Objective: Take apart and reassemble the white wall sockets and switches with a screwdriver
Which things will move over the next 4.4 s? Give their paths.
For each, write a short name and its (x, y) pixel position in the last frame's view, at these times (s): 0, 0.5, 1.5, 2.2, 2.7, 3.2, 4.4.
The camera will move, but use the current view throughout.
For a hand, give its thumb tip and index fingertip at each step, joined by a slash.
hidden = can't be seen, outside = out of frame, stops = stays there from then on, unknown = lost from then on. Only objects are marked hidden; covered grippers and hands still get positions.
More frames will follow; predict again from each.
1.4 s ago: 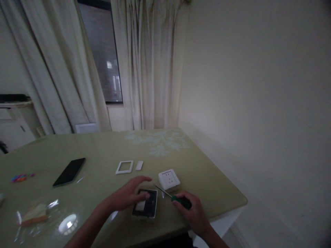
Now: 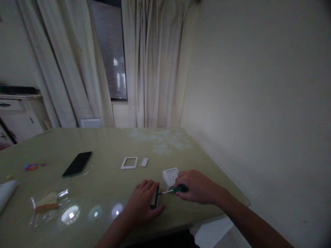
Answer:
green-handled screwdriver: (174, 190) (165, 180) (176, 196) (178, 192) (171, 189) (158, 187) (145, 190)
white switch rocker cover: (154, 197) (154, 195) (154, 189) (142, 160) (139, 161) stops
black switch mechanism plate: (155, 199) (156, 197) (154, 200) (144, 197) (153, 204) (155, 207) (155, 208)
white switch back box: (148, 211) (148, 211) (148, 211) (148, 211) (156, 218) hidden hidden
left hand: (162, 207)/(161, 187) (161, 197)/(162, 187) (157, 190)/(158, 186) (147, 161)/(144, 157) (151, 218)/(150, 188) (156, 223)/(154, 193) (156, 221)/(156, 196)
right hand: (178, 193)/(176, 191) (169, 183)/(168, 181) (175, 200)/(177, 195) (179, 195)/(180, 191) (173, 184)/(175, 176) (157, 180)/(159, 175) (135, 183)/(140, 179)

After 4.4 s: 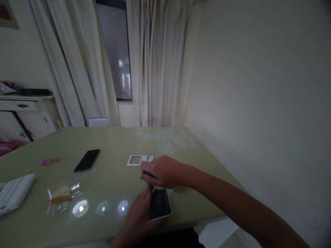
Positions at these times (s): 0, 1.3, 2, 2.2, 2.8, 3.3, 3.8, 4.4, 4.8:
green-handled screwdriver: (151, 186) (154, 183) (152, 188) (152, 184) (152, 184) (149, 177) (151, 176) stops
left hand: (161, 217)/(161, 193) (161, 216)/(161, 193) (160, 217)/(159, 195) (159, 217)/(161, 193) (160, 216)/(160, 194) (147, 199)/(149, 194) (153, 192)/(155, 193) (154, 191)/(152, 193) (153, 192)/(152, 193)
right hand: (142, 179)/(146, 175) (146, 174)/(149, 170) (144, 178)/(137, 173) (141, 175)/(145, 166) (141, 175)/(145, 170) (141, 181)/(135, 170) (140, 181)/(138, 168) stops

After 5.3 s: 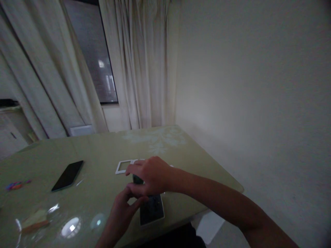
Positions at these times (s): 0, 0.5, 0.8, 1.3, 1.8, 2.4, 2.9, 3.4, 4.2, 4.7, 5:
green-handled screwdriver: (138, 180) (138, 180) (138, 180) (151, 175) (180, 188) (180, 190) (174, 184) (167, 181) (157, 177) stops
black switch mechanism plate: (152, 209) (152, 209) (152, 209) (152, 207) (150, 207) (148, 207) (149, 207) (152, 203) (154, 199) stops
left hand: (146, 196)/(142, 196) (145, 195)/(142, 195) (143, 193)/(142, 196) (143, 208)/(147, 206) (136, 208)/(142, 212) (133, 205)/(138, 211) (135, 203)/(142, 203) (156, 211)/(155, 189) (159, 209)/(158, 187) (159, 208)/(159, 188) (159, 208)/(158, 185)
right hand: (127, 189)/(127, 175) (127, 189)/(125, 176) (126, 189)/(124, 173) (144, 167)/(142, 157) (188, 172)/(188, 174) (188, 175)/(187, 178) (181, 170)/(182, 170) (169, 168)/(168, 166) (147, 168)/(157, 166) (148, 179)/(146, 173) (147, 178)/(149, 167)

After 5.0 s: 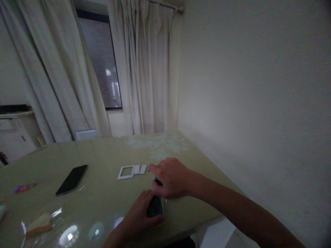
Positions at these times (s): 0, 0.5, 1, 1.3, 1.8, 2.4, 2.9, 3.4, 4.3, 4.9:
green-handled screwdriver: (159, 183) (159, 185) (159, 187) (158, 178) (160, 177) (159, 178) (158, 179) (158, 178) (156, 182) (148, 189)
black switch mechanism plate: (156, 207) (156, 204) (156, 204) (156, 205) (154, 214) (154, 214) (154, 214) (154, 214) (152, 209) (153, 210)
left hand: (160, 218)/(160, 193) (161, 217)/(160, 195) (161, 217)/(160, 194) (162, 207)/(160, 191) (163, 196)/(164, 194) (162, 196)/(162, 197) (162, 197)/(160, 197) (163, 197)/(162, 195) (148, 222)/(148, 196) (147, 224)/(148, 197)
right hand: (149, 185)/(151, 174) (150, 180)/(150, 176) (152, 178)/(152, 173) (152, 179)/(150, 174) (150, 183)/(152, 174) (148, 183)/(148, 172) (148, 184)/(148, 173) (149, 181)/(148, 171) (151, 170)/(150, 165) (140, 178)/(140, 171)

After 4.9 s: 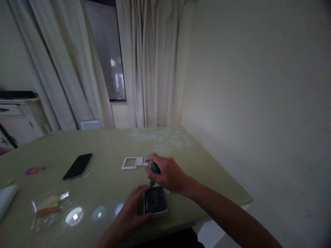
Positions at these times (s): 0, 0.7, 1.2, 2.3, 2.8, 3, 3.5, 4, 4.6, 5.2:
green-handled screwdriver: (153, 180) (148, 181) (150, 180) (151, 181) (149, 182) (150, 182) (151, 175) (160, 174) (191, 189) (192, 191)
black switch mechanism plate: (155, 200) (155, 201) (155, 200) (155, 201) (155, 203) (155, 203) (155, 203) (155, 200) (155, 201) (135, 163)
left hand: (149, 213)/(150, 188) (150, 213)/(150, 189) (150, 213)/(151, 188) (150, 212)/(149, 188) (149, 196)/(151, 189) (153, 192)/(151, 197) (152, 191)/(149, 188) (151, 216)/(156, 187) (153, 218)/(152, 193) (141, 170)/(134, 161)
right hand: (145, 169)/(145, 163) (139, 174)/(135, 169) (144, 169)/(139, 164) (145, 170)/(140, 165) (144, 175)/(138, 169) (141, 178)/(138, 168) (142, 176)/(138, 166) (158, 160)/(158, 154) (198, 171)/(196, 173) (198, 173)/(197, 177)

